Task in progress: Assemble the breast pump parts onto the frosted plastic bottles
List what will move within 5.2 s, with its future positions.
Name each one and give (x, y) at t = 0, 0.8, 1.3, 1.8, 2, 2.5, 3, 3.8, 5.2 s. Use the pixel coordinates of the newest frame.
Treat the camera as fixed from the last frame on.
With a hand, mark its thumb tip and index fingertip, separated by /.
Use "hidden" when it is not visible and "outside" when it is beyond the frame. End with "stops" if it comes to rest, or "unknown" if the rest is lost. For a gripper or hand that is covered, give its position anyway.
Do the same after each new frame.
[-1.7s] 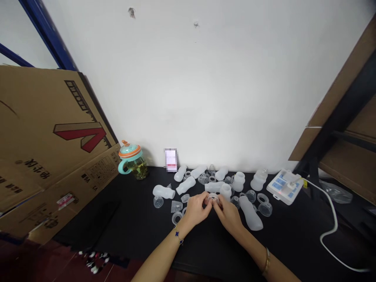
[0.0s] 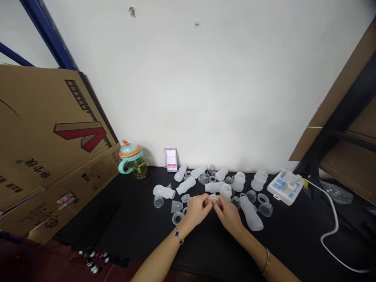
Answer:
right hand: (214, 201)/(216, 206) (214, 200)/(214, 200) (215, 199)/(213, 198) (215, 200)/(213, 198) (215, 200)/(213, 200) (214, 200)/(214, 203) (214, 200)/(214, 203) (214, 200)/(215, 206) (214, 200)/(217, 208)

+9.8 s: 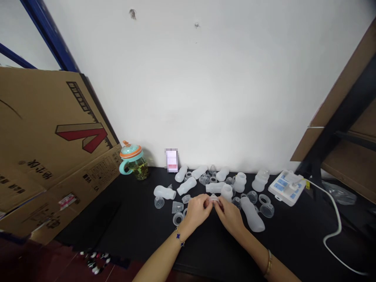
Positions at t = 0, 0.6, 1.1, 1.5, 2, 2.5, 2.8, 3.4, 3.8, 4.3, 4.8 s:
right hand: (216, 201)/(218, 208) (216, 200)/(217, 206) (215, 202)/(216, 205) (214, 202)/(218, 209) (214, 201)/(219, 210) (214, 202)/(219, 210) (214, 201)/(216, 204) (216, 199)/(216, 206) (216, 199)/(216, 207) (216, 200)/(214, 202) (216, 201)/(212, 196)

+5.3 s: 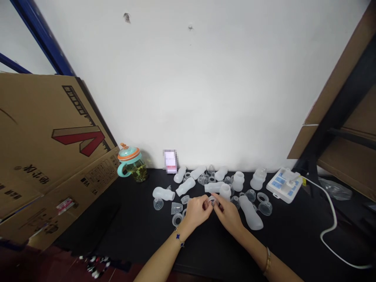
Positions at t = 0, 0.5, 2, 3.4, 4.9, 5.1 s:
left hand: (210, 203)/(208, 209) (210, 200)/(208, 208) (210, 200)/(207, 209) (210, 200)/(209, 206) (209, 198)/(209, 200) (209, 198)/(210, 201)

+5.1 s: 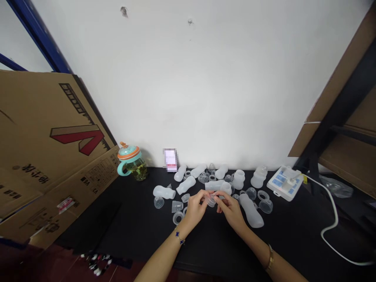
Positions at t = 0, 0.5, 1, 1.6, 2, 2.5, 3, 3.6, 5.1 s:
clear screw collar with silicone teat: (211, 199) (211, 199) (211, 196) (213, 196) (213, 195) (210, 193) (210, 195) (212, 197) (226, 183)
left hand: (209, 197)/(210, 199) (210, 196)/(209, 198) (209, 194)/(207, 194) (210, 192)/(210, 194) (209, 192)/(211, 193) (212, 195)/(210, 190) (214, 198)/(210, 189) (215, 201)/(212, 190) (215, 204)/(214, 193)
right hand: (215, 197)/(212, 195) (216, 197)/(213, 193) (212, 200)/(211, 192) (217, 196)/(213, 189) (216, 195)/(213, 189) (213, 199)/(211, 192) (216, 197)/(211, 191) (215, 197)/(213, 193) (230, 185)/(229, 179)

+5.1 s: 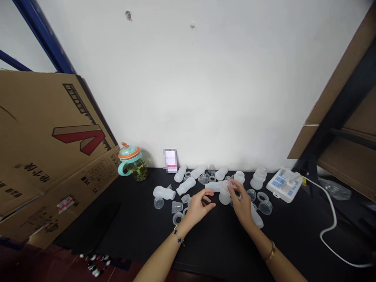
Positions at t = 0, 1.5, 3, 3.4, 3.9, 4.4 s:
clear screw collar with silicone teat: (226, 184) (223, 186) (222, 191) (228, 188) (224, 188) (223, 189)
frosted plastic bottle: (224, 195) (219, 198) (216, 207) (216, 203) stops
left hand: (215, 205)/(214, 194) (218, 206)/(212, 188) (221, 212)/(217, 196) (220, 207)/(216, 193) stops
right hand: (230, 186)/(229, 180) (217, 195)/(226, 179) (225, 188)/(222, 186) (233, 184)/(229, 183) (231, 185)/(228, 184) (229, 185)/(226, 182)

